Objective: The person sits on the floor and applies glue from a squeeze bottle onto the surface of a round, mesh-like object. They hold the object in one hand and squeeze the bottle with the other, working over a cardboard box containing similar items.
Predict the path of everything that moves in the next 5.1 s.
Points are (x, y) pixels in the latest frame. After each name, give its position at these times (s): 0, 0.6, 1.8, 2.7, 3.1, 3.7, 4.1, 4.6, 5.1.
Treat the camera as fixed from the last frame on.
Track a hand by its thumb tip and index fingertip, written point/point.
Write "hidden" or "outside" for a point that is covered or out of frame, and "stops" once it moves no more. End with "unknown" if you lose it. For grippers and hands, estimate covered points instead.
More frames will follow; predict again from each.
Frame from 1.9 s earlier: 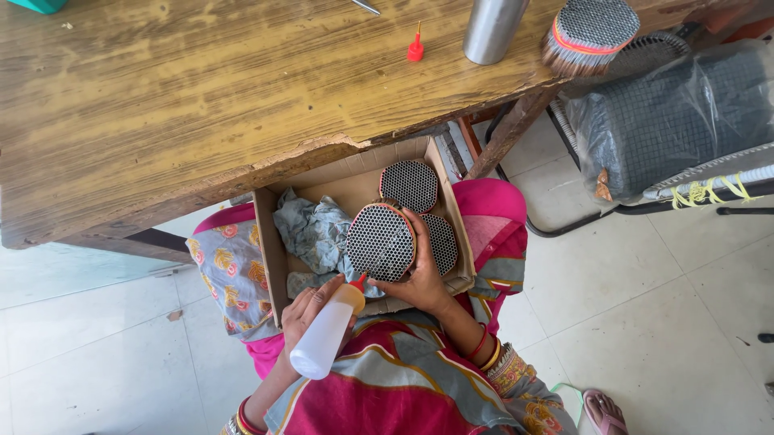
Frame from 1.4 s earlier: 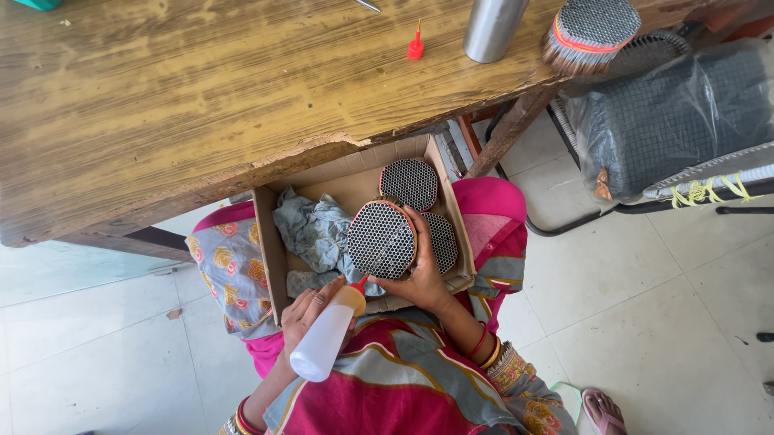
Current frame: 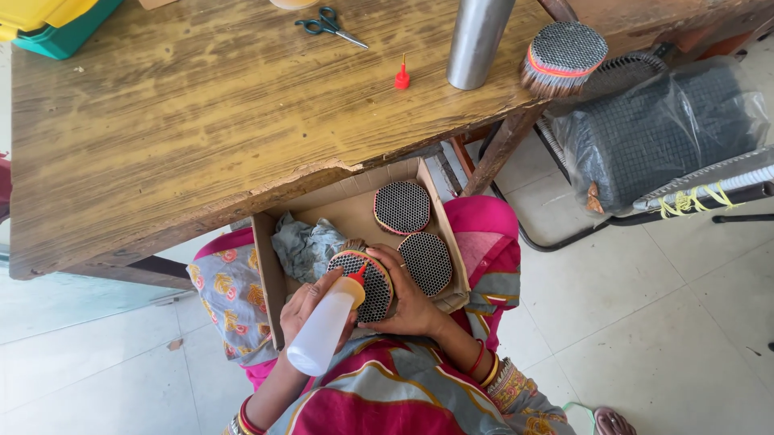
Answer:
white squeeze glue bottle with red nozzle: (325, 326) (328, 331) (329, 336) (326, 338) (324, 341) stops
left hand: (355, 307)/(337, 272) (361, 309)/(344, 289) (360, 313)/(343, 292) (357, 315)/(342, 292) (358, 317)/(342, 296) (357, 318)/(339, 288) (358, 321)/(339, 293) (356, 322)/(338, 293) (355, 324)/(340, 300)
right hand: (362, 328)/(373, 249) (362, 326)/(372, 249) (362, 323)/(375, 247) (362, 322)/(377, 243) (361, 320)/(377, 243) (362, 319)/(379, 242) stops

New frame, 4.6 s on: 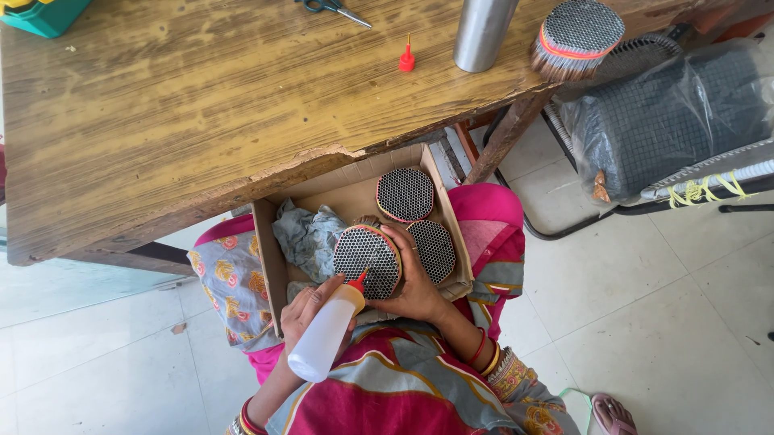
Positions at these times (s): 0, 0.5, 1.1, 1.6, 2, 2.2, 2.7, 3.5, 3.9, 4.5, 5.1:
white squeeze glue bottle with red nozzle: (325, 334) (325, 336) (325, 334) (324, 334) (322, 338) (324, 335) (323, 337) (317, 343) (316, 340) (352, 340) (360, 335)
left hand: (360, 313)/(341, 284) (358, 315)/(343, 290) (355, 314)/(342, 290) (355, 315)/(340, 284) (355, 318)/(340, 297) (355, 316)/(338, 285) (352, 317)/(337, 285) (350, 322)/(336, 301) (350, 319)/(336, 295) (381, 327)/(370, 285) (385, 325)/(375, 283)

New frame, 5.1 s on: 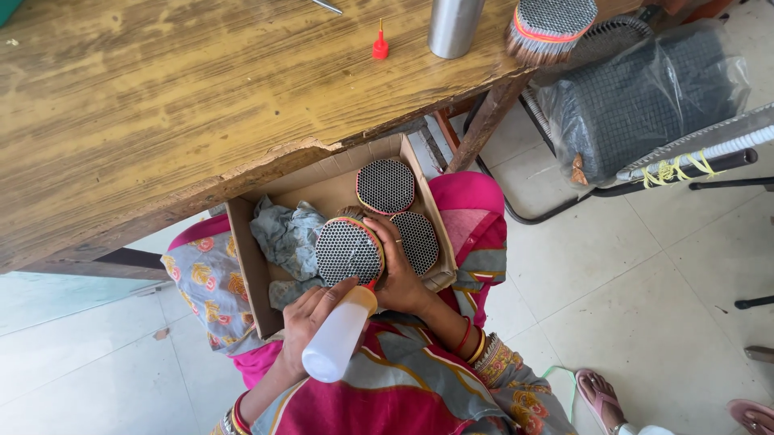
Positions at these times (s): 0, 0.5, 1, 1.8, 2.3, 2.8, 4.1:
white squeeze glue bottle with red nozzle: (340, 334) (306, 342) (320, 339) (319, 326) (313, 324) (247, 290) (300, 238)
round honeycomb-like bundle of tubes with rubber bands: (350, 254) (354, 249) (351, 252) (343, 265) (344, 265) (350, 259) (388, 250)
left hand: (365, 321)/(353, 279) (339, 320)/(327, 301) (353, 319)/(335, 278) (350, 301)/(332, 274) (344, 299)/(319, 267) (269, 288)/(281, 247) (303, 231)/(335, 218)
right hand: (347, 294)/(368, 221) (357, 294)/(377, 213) (355, 296)/(372, 216) (351, 308)/(357, 230) (351, 308)/(357, 229) (355, 305)/(368, 218) (384, 288)/(400, 213)

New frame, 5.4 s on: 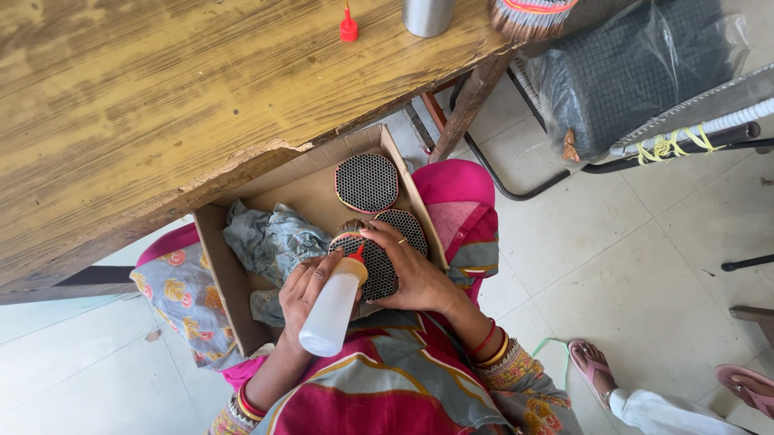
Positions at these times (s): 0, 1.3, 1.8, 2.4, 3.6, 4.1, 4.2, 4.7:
white squeeze glue bottle with red nozzle: (333, 307) (335, 314) (335, 317) (335, 319) (332, 325) stops
left hand: (358, 282)/(345, 266) (359, 292)/(346, 270) (358, 293)/(346, 271) (358, 295)/(346, 276) (357, 301)/(343, 274) (356, 302)/(342, 274) (357, 306)/(347, 294) (356, 307)/(345, 290)

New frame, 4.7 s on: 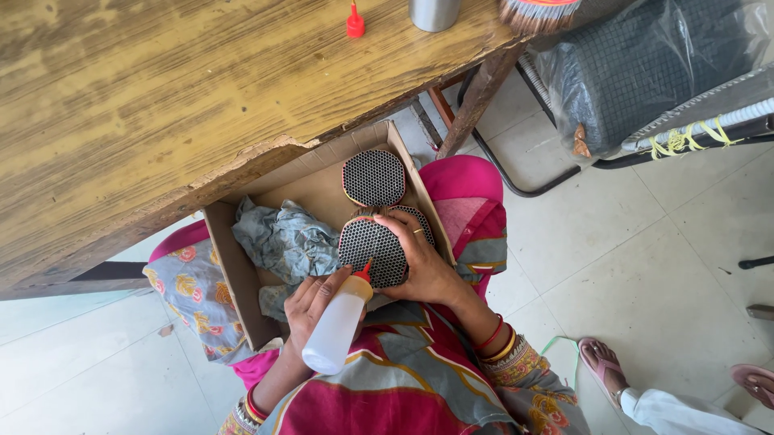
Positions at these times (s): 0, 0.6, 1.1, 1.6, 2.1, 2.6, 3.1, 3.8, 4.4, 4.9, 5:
white squeeze glue bottle with red nozzle: (337, 324) (337, 326) (337, 326) (335, 331) (334, 330) (332, 330) (331, 332) stops
round honeycomb-like bundle of tubes with rubber bands: (373, 253) (374, 249) (375, 250) (375, 248) (376, 249) (376, 246) (377, 244) (379, 241) stops
left hand: (363, 301)/(352, 283) (364, 304)/(352, 282) (364, 305)/(352, 288) (363, 306)/(353, 295) (362, 306)/(353, 297) (363, 309)/(350, 291) (362, 310)/(348, 291) (360, 314)/(347, 302) (356, 314)/(344, 309) stops
right hand: (376, 292)/(380, 215) (375, 291)/(381, 214) (374, 290)/(381, 214) (374, 288)/(382, 212) (374, 288)/(384, 212) (375, 287)/(385, 210) (374, 285)/(386, 208) (375, 282)/(390, 205) stops

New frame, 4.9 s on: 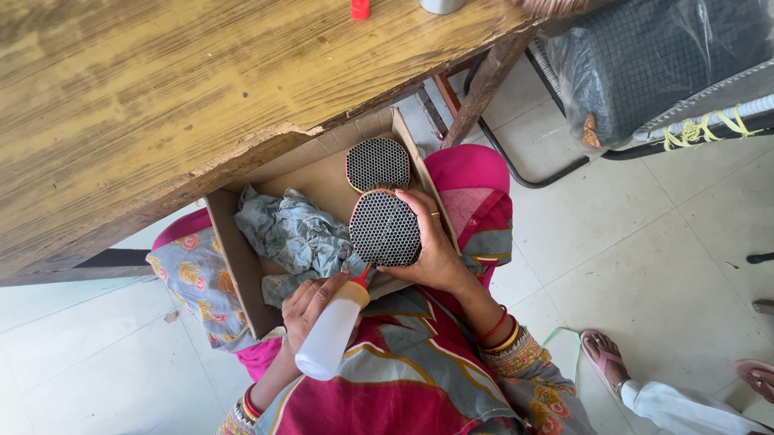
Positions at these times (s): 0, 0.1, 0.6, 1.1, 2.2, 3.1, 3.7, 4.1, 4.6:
white squeeze glue bottle with red nozzle: (331, 330) (333, 328) (337, 326) (327, 332) (329, 298) (339, 294) stops
round honeycomb-like bundle of tubes with rubber bands: (386, 228) (385, 228) (382, 232) (384, 227) (380, 247) stops
left hand: (362, 308)/(348, 300) (361, 307)/(348, 300) (362, 303)/(350, 277) (360, 307)/(346, 300) (363, 276)/(351, 251) (371, 274)/(357, 252) stops
right hand: (379, 269)/(400, 190) (379, 269)/(400, 190) (378, 271)/(396, 195) (378, 268)/(400, 188) (384, 284)/(386, 205) (386, 289)/(381, 212) (386, 288)/(383, 210) stops

